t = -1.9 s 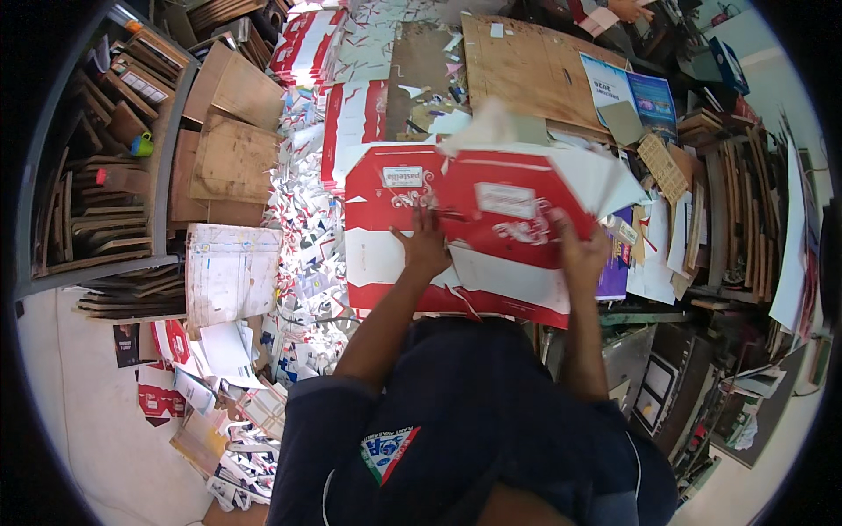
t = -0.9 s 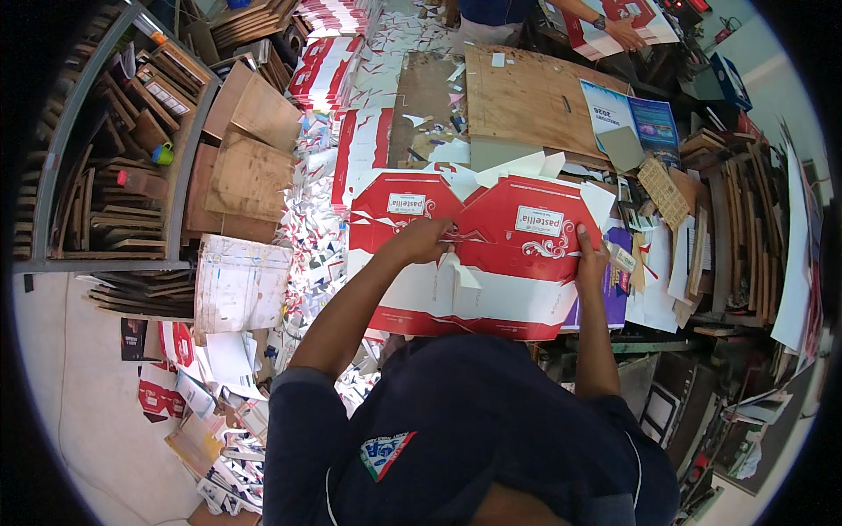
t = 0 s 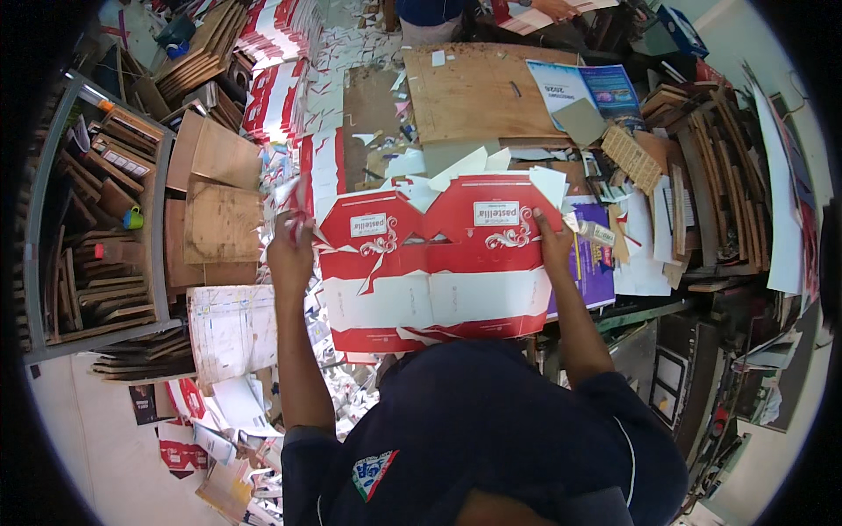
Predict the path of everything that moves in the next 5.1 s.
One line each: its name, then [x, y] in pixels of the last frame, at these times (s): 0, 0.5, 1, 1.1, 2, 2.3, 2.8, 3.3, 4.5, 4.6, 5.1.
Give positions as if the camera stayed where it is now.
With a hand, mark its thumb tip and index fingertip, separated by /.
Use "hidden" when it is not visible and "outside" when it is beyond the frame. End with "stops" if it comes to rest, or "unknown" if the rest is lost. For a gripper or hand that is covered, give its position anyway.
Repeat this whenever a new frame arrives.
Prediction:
bunch of red and white carton blanks: [489, 255] [490, 262] [494, 260] [494, 261] [492, 256] [465, 276] [489, 264] [495, 263] [485, 259] stops
white and red cardboard corner offcuts: [550, 185] [561, 192] [571, 196] [570, 192] [643, 201] [354, 162] hidden hidden hidden hidden hidden
long cream cardboard offcut: [463, 167] [463, 171] [481, 188] [479, 185] [472, 176] [470, 183] [467, 199] [484, 116] hidden hidden hidden
left hand: [312, 223]/[295, 215] [461, 231]/[437, 207] [457, 239]/[453, 234] [454, 238]/[452, 229] [455, 230]/[449, 208] [462, 224]/[453, 194] [464, 240]/[457, 221] [462, 243]/[456, 220] [421, 261]/[408, 241] [423, 263]/[410, 243] [434, 268]/[414, 245]
right hand: [537, 212]/[538, 209] [555, 220]/[549, 218] [559, 199]/[565, 182] [556, 202]/[561, 188] [642, 195]/[625, 202] [349, 200]/[361, 163] [482, 201]/[482, 188] [499, 101]/[497, 96] [485, 187]/[496, 155] [498, 192]/[519, 163] [509, 228]/[535, 210]

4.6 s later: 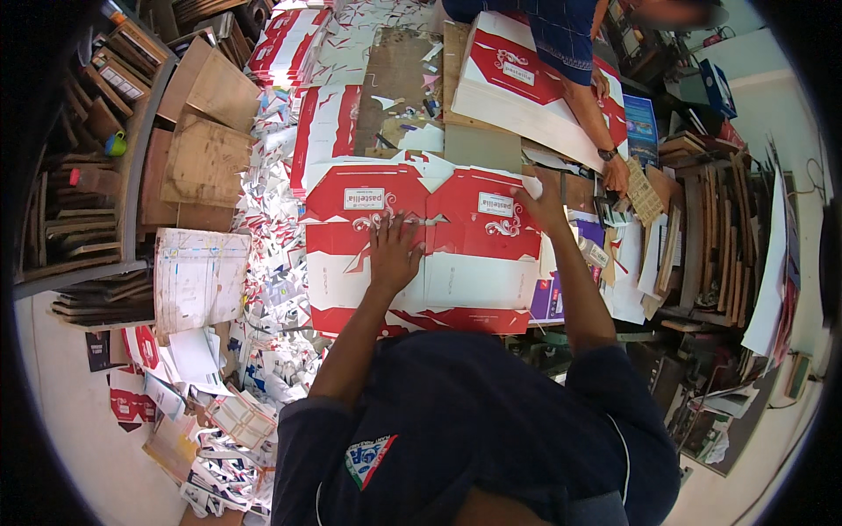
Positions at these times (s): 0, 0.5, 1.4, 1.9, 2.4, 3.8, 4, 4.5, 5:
handful of white cardboard scraps: hidden [555, 230] [556, 221] [543, 214] [535, 222] hidden hidden [574, 208] hidden
left hand: [421, 245]/[412, 221] [432, 252]/[416, 224] [430, 251]/[415, 221] [427, 252]/[412, 220] [426, 252]/[408, 220] [426, 254]/[409, 221] [430, 255]/[412, 222] [443, 253]/[425, 221] [435, 252]/[420, 217]
right hand: [513, 190]/[538, 167] [511, 226]/[539, 214] [558, 235]/[577, 218] [532, 227]/[537, 210] [532, 232]/[538, 225] [534, 206]/[534, 205] [519, 198]/[518, 195] [555, 194]/[560, 192] [362, 238]/[365, 213]

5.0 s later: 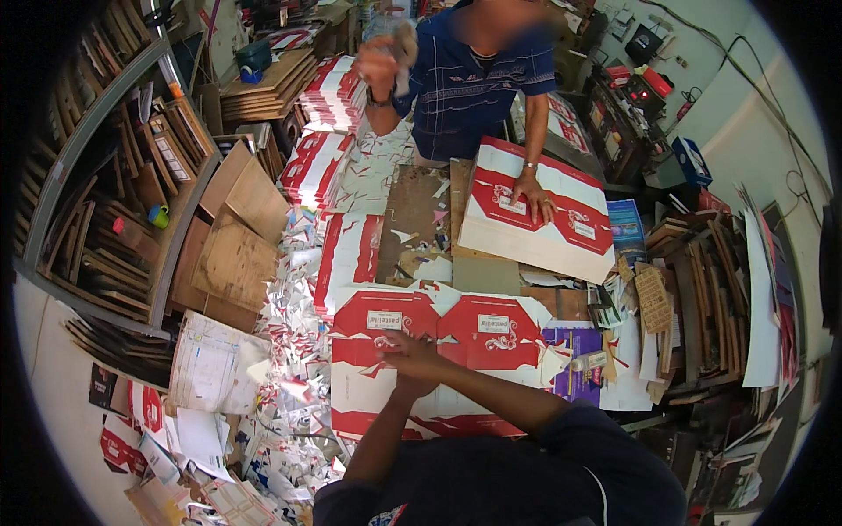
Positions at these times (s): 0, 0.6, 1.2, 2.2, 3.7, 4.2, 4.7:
bunch of white triangular cardboard scraps: [554, 362] [554, 362] [554, 362] [553, 363] [544, 359] [569, 347] hidden
small beige labelled box: [591, 360] [591, 361] [591, 362] [615, 309] stops
right hand: [383, 352]/[386, 333] [561, 358]/[586, 368] [573, 355]/[583, 374] [549, 378]/[560, 350] [535, 365]/[541, 357] [562, 343]/[565, 341] [484, 399]/[496, 385]

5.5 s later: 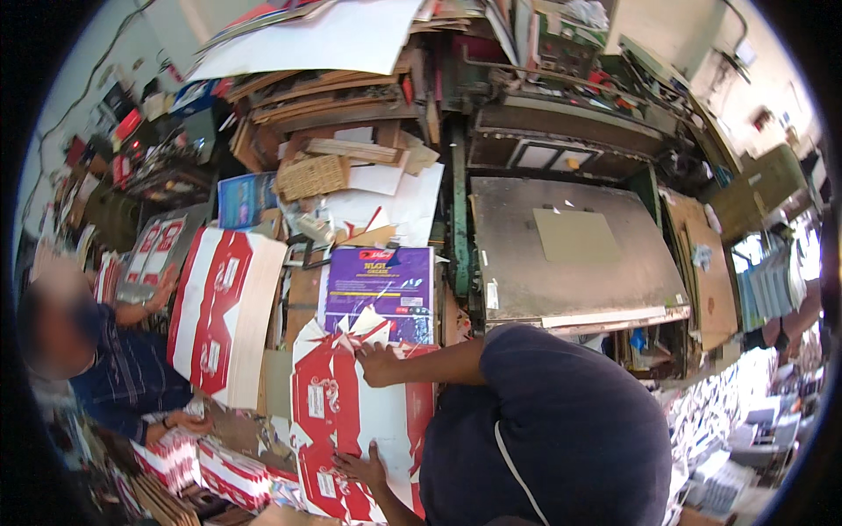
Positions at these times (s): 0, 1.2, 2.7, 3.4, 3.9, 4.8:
left hand: [372, 443]/[335, 452] [370, 456]/[340, 452] [367, 457]/[341, 457] [379, 472]/[360, 472] [511, 383]/[480, 394] [521, 338]/[506, 341]
right hand: [371, 376]/[361, 352] [340, 408]/[317, 393] [413, 433]/[397, 427] [541, 382]/[537, 377] [651, 84]/[647, 84] [637, 65]/[639, 66]

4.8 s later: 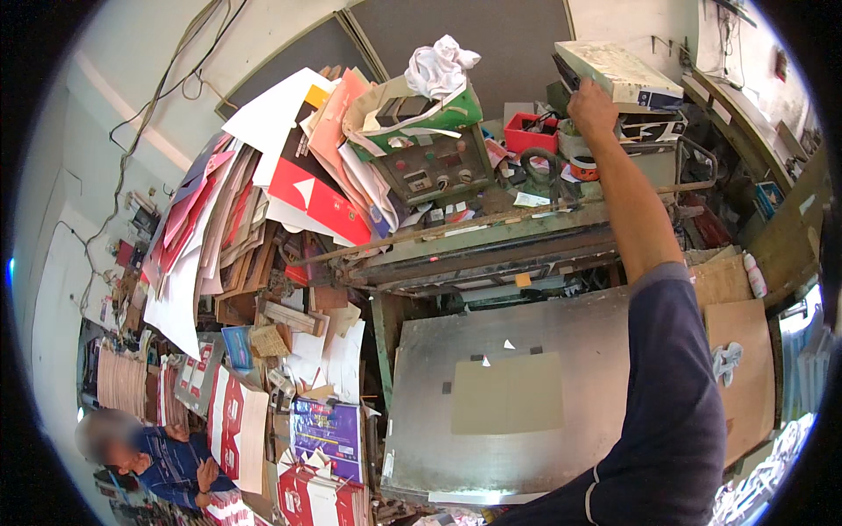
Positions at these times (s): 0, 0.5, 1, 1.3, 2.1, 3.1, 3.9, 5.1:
bunch of red and white carton blanks: [313, 502] [313, 502] [313, 502] [313, 502] [313, 502] [313, 502] [313, 502] [304, 521]
smartphone in wallet case: hidden [494, 395] outside outside outside outside hidden hidden
left hand: [401, 504]/[378, 507] [434, 462]/[388, 445] outside outside outside outside outside outside
right hand: [582, 93]/[588, 92] [512, 412]/[519, 387] [395, 520]/[403, 516] outside [314, 518]/outside [314, 489]/[327, 500] [298, 479]/[289, 466] [277, 517]/[273, 508]

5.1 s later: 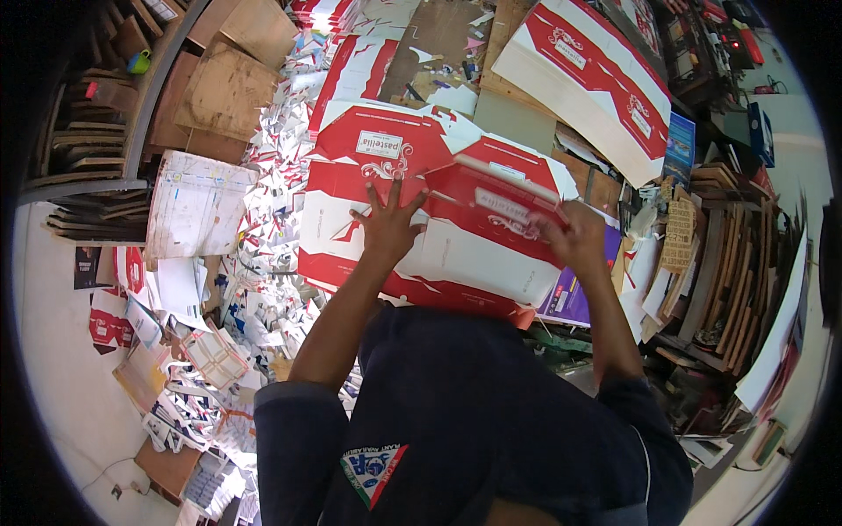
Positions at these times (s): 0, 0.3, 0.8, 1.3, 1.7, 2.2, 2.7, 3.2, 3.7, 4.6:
bunch of red and white carton blanks: [489, 237] [460, 261] [490, 240] [497, 222] [490, 220] [495, 229] [439, 236] [493, 223] [469, 229] [495, 227]
left hand: [422, 229]/[425, 191] [419, 232]/[423, 188] [427, 229]/[431, 194] [428, 226]/[434, 190] [424, 227]/[428, 193] [407, 256]/[419, 193] [400, 253]/[398, 203] [406, 268]/[401, 205] [406, 271]/[399, 210] [402, 268]/[395, 202]
right hand: [530, 225]/[546, 217] [503, 291]/[516, 276] [532, 214]/[544, 214] [565, 177]/[561, 184] [544, 224]/[542, 224] [535, 252]/[535, 248] [447, 246]/[459, 236] [545, 242]/[539, 246] [524, 268]/[528, 284] [550, 222]/[543, 216]

